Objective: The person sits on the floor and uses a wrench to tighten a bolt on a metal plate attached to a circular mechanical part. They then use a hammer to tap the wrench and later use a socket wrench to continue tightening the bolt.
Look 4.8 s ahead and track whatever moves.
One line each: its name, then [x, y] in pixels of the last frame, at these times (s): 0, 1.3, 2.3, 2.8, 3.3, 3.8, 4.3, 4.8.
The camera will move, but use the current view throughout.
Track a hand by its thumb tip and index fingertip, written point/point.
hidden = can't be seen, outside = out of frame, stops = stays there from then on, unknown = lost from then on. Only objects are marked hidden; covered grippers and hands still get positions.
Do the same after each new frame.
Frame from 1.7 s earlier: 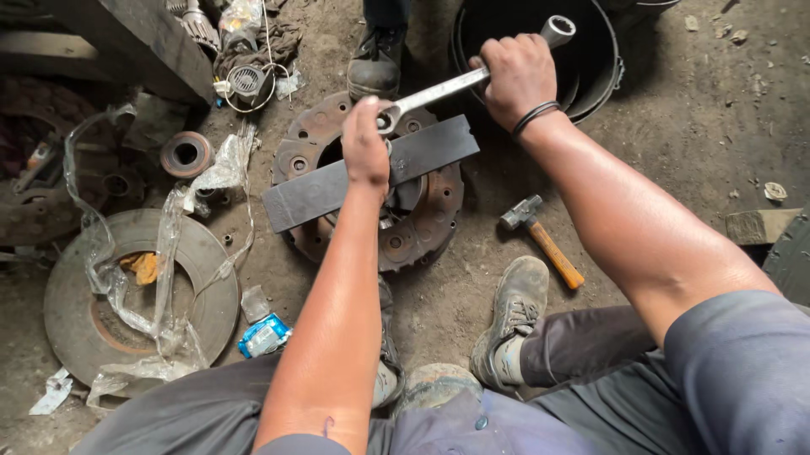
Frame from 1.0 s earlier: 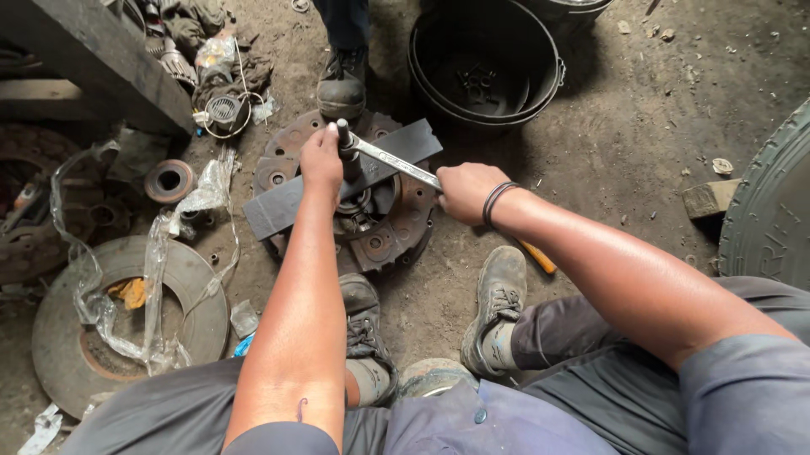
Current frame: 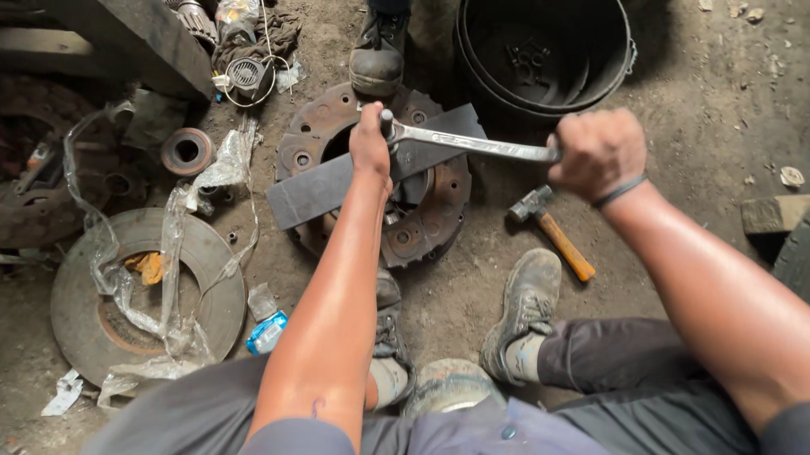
long silver ring wrench: [491, 148] [506, 142] [494, 191] [502, 103] [487, 82] [510, 160] [499, 190] [489, 189]
left hand: [373, 102]/[390, 118] [369, 110]/[408, 123] [368, 115]/[400, 128] [375, 130]/[396, 133] [378, 110]/[405, 117] [376, 128]/[403, 132] [377, 128]/[396, 134] [371, 121]/[395, 136]
right hand: [564, 140]/[573, 147] [573, 159]/[593, 148] [562, 220]/[561, 215] [563, 61]/[575, 59] [553, 44]/[563, 32] [588, 183]/[605, 177] [568, 229]/[569, 223] [554, 221]/[557, 214]

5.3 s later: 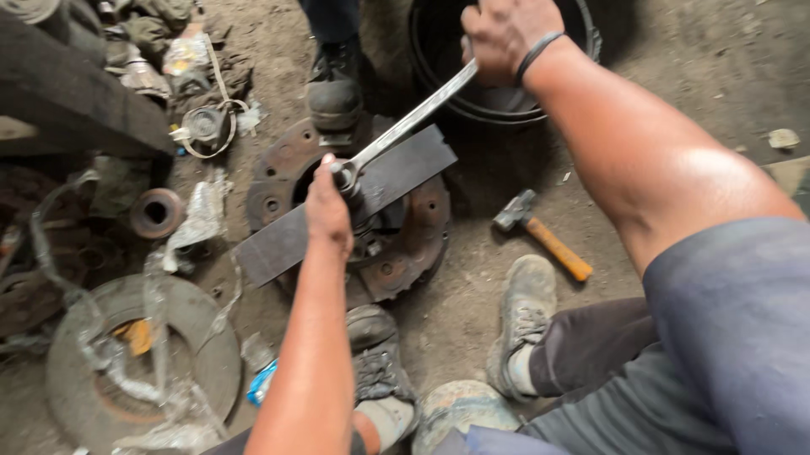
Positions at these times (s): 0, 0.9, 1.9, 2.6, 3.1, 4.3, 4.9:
long silver ring wrench: [424, 109] [426, 124] [428, 220] [430, 220] [431, 189] [427, 192] [434, 218]
left hand: [322, 162]/[346, 166] [293, 151]/[349, 153] [318, 165]/[339, 154] [329, 165]/[348, 162] [313, 154]/[337, 160] [319, 157]/[343, 155] [302, 152]/[336, 161]
right hand: [472, 47]/[488, 36] [495, 93]/[495, 76] [503, 275]/[517, 257] [509, 267]/[511, 252] [508, 201]/[509, 196] [471, 212]/[467, 194] [501, 241]/[484, 206]

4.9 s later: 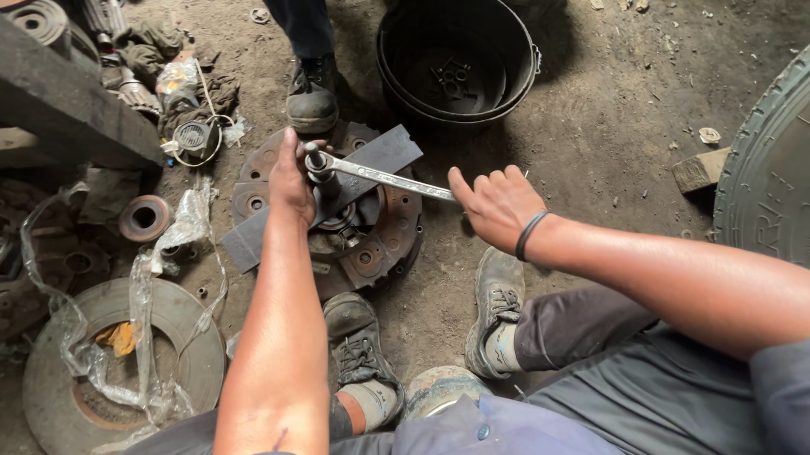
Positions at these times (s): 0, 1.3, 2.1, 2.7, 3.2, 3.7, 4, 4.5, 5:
long silver ring wrench: [413, 186] [385, 94] [415, 180] [411, 164] [403, 93] [399, 94] [420, 134] [423, 190] [421, 201]
left hand: [289, 133]/[321, 145] [294, 131]/[323, 137] [307, 139]/[321, 146] [305, 125]/[319, 138] [318, 139]/[336, 148] [302, 135]/[333, 133] [304, 141]/[326, 135] [312, 147]/[321, 149] [309, 143]/[334, 155]
right hand: [473, 204]/[457, 173] [405, 91]/[398, 90] [426, 183]/[428, 180] [429, 165]/[432, 172] [408, 68]/[424, 66] [400, 78]/[412, 78] [433, 131]/[438, 128] [434, 196]/[438, 191] [444, 204]/[445, 209]

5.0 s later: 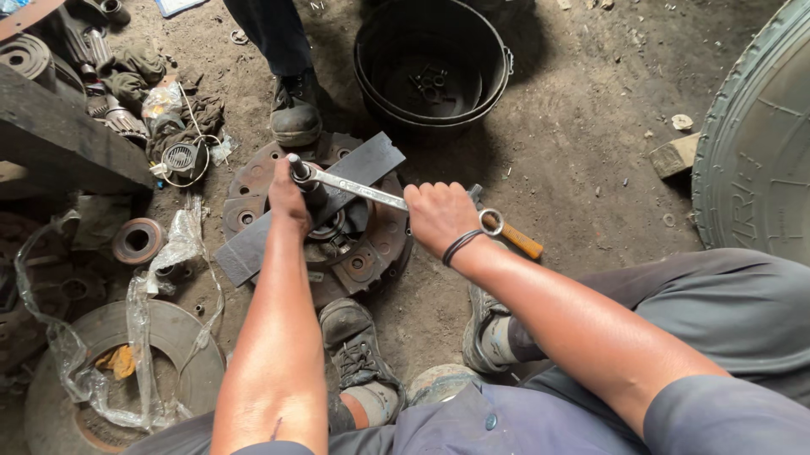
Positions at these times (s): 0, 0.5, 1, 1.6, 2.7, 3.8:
long silver ring wrench: [395, 201] [393, 148] [359, 101] [398, 146] [385, 123] [400, 146]
left hand: [284, 157]/[309, 167] [282, 157]/[303, 163] [284, 157]/[307, 158] stops
right hand: [417, 201]/[418, 206] [406, 132]/[415, 140] [359, 77]/[377, 72] [416, 147]/[421, 146] [394, 112]/[408, 112] [412, 160]/[423, 149]

